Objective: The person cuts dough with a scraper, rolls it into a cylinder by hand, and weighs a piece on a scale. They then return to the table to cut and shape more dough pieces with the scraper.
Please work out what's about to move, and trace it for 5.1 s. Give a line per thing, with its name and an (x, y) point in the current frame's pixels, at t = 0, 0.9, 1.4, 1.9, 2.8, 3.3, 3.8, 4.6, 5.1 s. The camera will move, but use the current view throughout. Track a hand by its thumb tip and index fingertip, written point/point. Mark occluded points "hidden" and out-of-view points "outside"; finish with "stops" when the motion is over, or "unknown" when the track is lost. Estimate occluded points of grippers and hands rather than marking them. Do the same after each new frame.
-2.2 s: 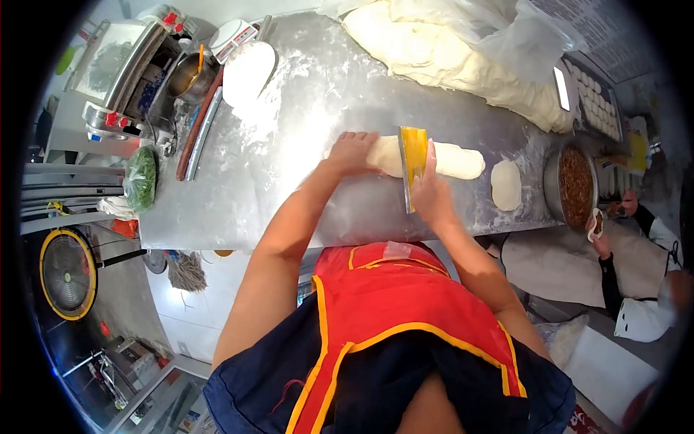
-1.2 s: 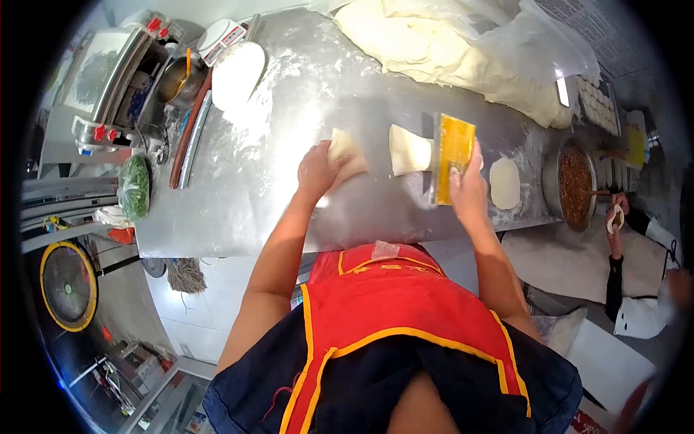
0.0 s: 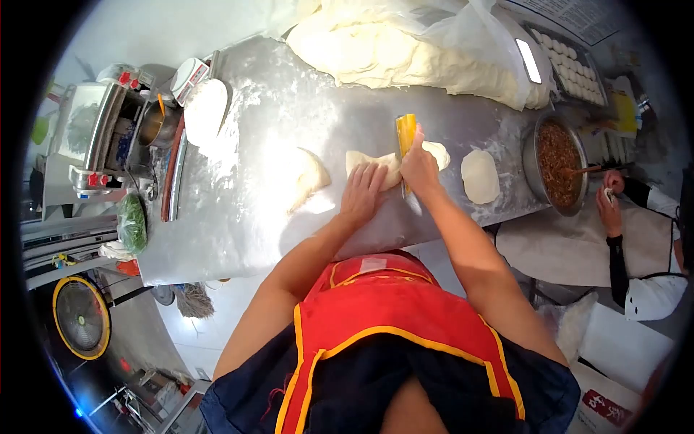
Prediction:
yellow dough scraper: (407, 143) (510, 245) (494, 256) (451, 353) (407, 384) (434, 407) (432, 412) (450, 418) outside
thick dough piece: (374, 167) (404, 202) (476, 167) (518, 310) (534, 392) (525, 416) (537, 432) outside outside
left hand: (384, 196)/(382, 166) (386, 192)/(385, 185) (458, 135)/(466, 153) (520, 277)/(509, 291) (533, 382)/(522, 383) (521, 410)/(518, 406) (534, 431)/(542, 427) outside outside
right hand: (406, 155)/(423, 126) (512, 255)/(530, 239) (484, 267)/(502, 266) (444, 355)/(453, 365) (407, 382)/(400, 390) (434, 407)/(430, 413) (436, 411)/(425, 415) (453, 418)/(442, 424) outside

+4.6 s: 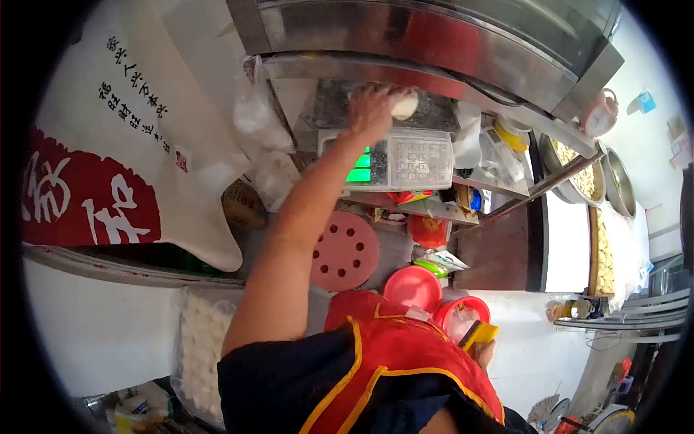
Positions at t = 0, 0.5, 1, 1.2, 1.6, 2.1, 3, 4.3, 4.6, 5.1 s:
yellow dough scraper: (478, 336) (480, 282) (436, 218) (432, 218) (434, 224) (438, 220) (451, 236) (439, 216) (439, 213) (440, 222)
thick dough piece: (399, 104) (360, 107) (299, 186) (277, 217) (277, 222) (287, 220) (324, 204) (288, 231) (289, 235) (291, 238)
left hand: (389, 106)/(405, 91) (347, 82)/(363, 83) (283, 173)/(299, 165) (260, 205)/(273, 195) (260, 211)/(274, 202) (270, 210)/(283, 201) (293, 189)/(323, 180) (259, 222)/(281, 209) (261, 224)/(283, 212) (262, 229)/(286, 217)
right hand: (477, 340)/(492, 335) (494, 287)/(498, 282) (443, 183)/(446, 157) (435, 184)/(439, 158) (436, 194)/(439, 163) (434, 190)/(432, 160) (457, 209)/(465, 179) (435, 187)/(441, 152) (432, 181)/(438, 148) (434, 192)/(439, 158)

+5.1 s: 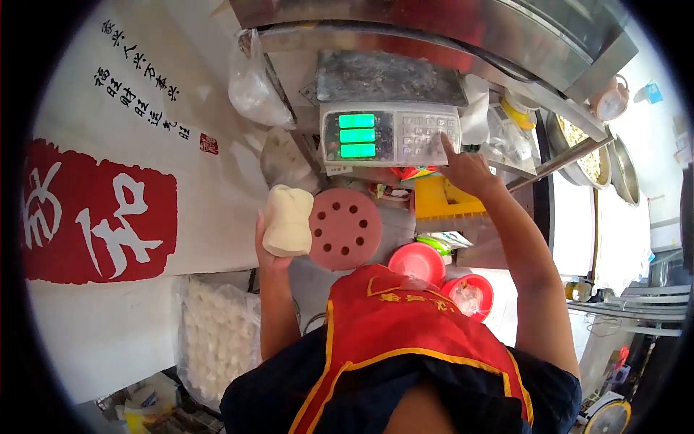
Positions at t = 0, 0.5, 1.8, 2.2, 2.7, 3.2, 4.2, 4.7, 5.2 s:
yellow dough scraper: (447, 202) (445, 221) (447, 216) (448, 214) (447, 212) (448, 211) (451, 204) (451, 202) (447, 214)
thick dough piece: (288, 221) (286, 229) (292, 223) (296, 219) (297, 220) (297, 220) (295, 227) (292, 235) (292, 238)
left hand: (258, 213)/(282, 198) (255, 221)/(279, 206) (261, 214)/(286, 200) (265, 210)/(291, 198) (266, 210)/(293, 197) (266, 209)/(290, 196) (256, 216)/(282, 197) (254, 219)/(279, 203) (267, 223)/(282, 209)
right hand: (440, 170)/(446, 133) (442, 190)/(446, 155) (447, 185)/(453, 152) (444, 183)/(453, 151) (446, 181)/(453, 150) (446, 180)/(455, 149) (452, 170)/(457, 142) (451, 167)/(457, 138) (450, 180)/(450, 149)

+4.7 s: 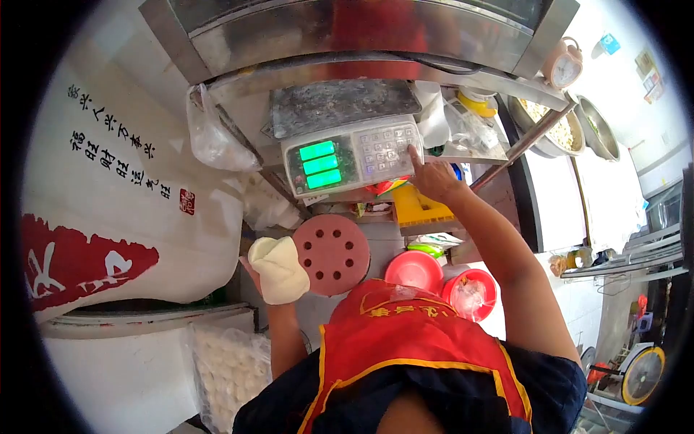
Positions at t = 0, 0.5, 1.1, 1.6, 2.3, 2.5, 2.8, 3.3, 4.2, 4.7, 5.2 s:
yellow dough scraper: (423, 208) (422, 222) (423, 217) (422, 216) (424, 215) (424, 211) (421, 211) (412, 215) (414, 197) (419, 210) (419, 208)
thick dough piece: (279, 270) (280, 273) (282, 269) (289, 266) (288, 263) (288, 265) (288, 268) (282, 269) (281, 263) (291, 263) (291, 261)
left hand: (241, 261)/(261, 243) (255, 263)/(266, 248) (296, 262)/(277, 247) (302, 257)/(285, 244) (300, 256)/(274, 245) (273, 254)/(280, 244) (266, 260)/(285, 247) (277, 259)/(281, 256) (297, 255)/(288, 250) (307, 252)/(291, 246) (306, 255)/(292, 243)
right hand: (415, 175)/(415, 145) (417, 188)/(412, 158) (419, 186)/(414, 157) (415, 188)/(417, 154) (421, 182)/(418, 152) (417, 179)/(419, 148) (416, 182)/(418, 150) (406, 183)/(405, 149) (406, 165)/(405, 131) (416, 178)/(409, 149) (414, 175)/(409, 146)

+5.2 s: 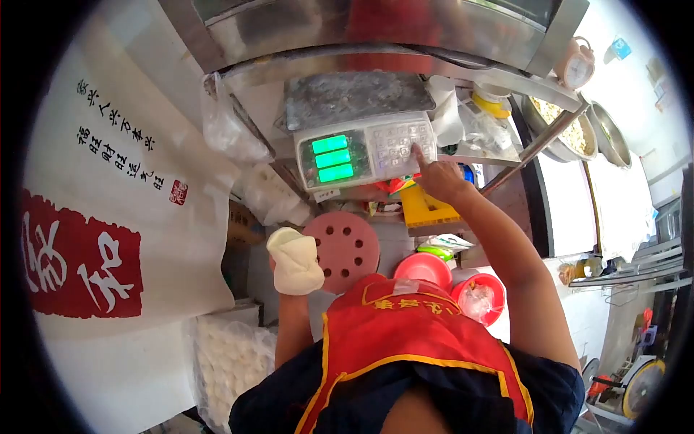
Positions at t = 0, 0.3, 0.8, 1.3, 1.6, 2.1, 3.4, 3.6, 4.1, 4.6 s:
yellow dough scraper: (429, 208) (429, 206) (432, 197) (430, 213) (430, 212) (432, 198) (327, 251) stops
thick dough piece: (295, 260) (295, 255) (299, 254) (304, 256) (304, 256) (308, 254) (306, 285) (296, 288) (287, 285) (279, 287)
digital scale with green displays: (362, 129) (362, 129) (362, 129) (362, 129) (362, 129) (362, 129) (362, 129) (353, 132) (346, 132) (342, 132)
left hand: (310, 254)/(296, 242) (312, 252)/(296, 234) (273, 246)/(291, 232) (276, 247)/(291, 232) (277, 248)/(295, 232) (284, 242)/(303, 232) (288, 263)/(302, 258) (277, 269)/(290, 260) (265, 268)/(282, 258) (256, 271)/(270, 260)
right hand: (425, 175)/(420, 145) (425, 173)/(420, 143) (422, 164)/(427, 131) (417, 185)/(420, 147) (418, 184)/(421, 147) (423, 172)/(422, 138) (432, 137)/(432, 142) (421, 139)/(419, 150) (412, 116)/(401, 124) (409, 115)/(394, 128)

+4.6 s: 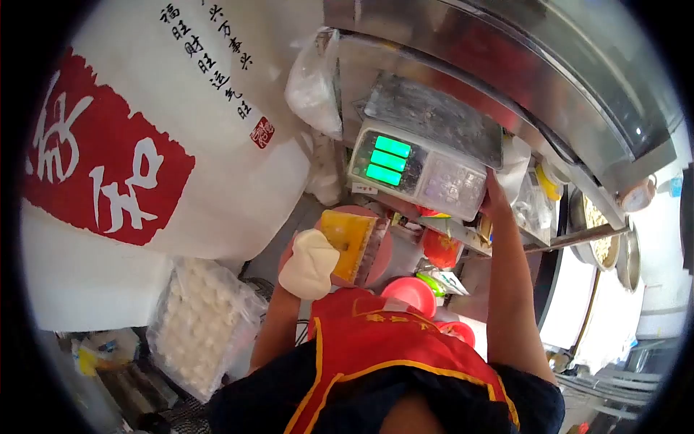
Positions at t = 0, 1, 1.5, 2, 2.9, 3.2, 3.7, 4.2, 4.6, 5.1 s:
yellow dough scraper: (351, 244) (351, 244) (351, 244) (426, 271) (549, 391) (503, 394) (421, 412) (422, 404) stops
thick dough piece: (309, 264) (313, 260) (319, 257) (389, 267) (440, 290) (446, 311) (442, 333) (431, 360) (425, 358) (433, 359)
left hand: (293, 239)/(312, 235) (301, 231)/(319, 229) (315, 236)/(327, 231) (409, 272)/(409, 266) (439, 274)/(456, 282) (444, 299)/(461, 306) (446, 316)/(454, 326) (431, 347)/(446, 352) (425, 347)/(440, 349) (433, 346)/(448, 350)
right hand: (489, 165)/(469, 168) (485, 177)/(462, 179) (485, 193)/(480, 195) (439, 266)/(446, 233) (543, 411)/(548, 402) (504, 408)/(504, 401) (434, 423)/(435, 417) (433, 416)/(427, 415) stops

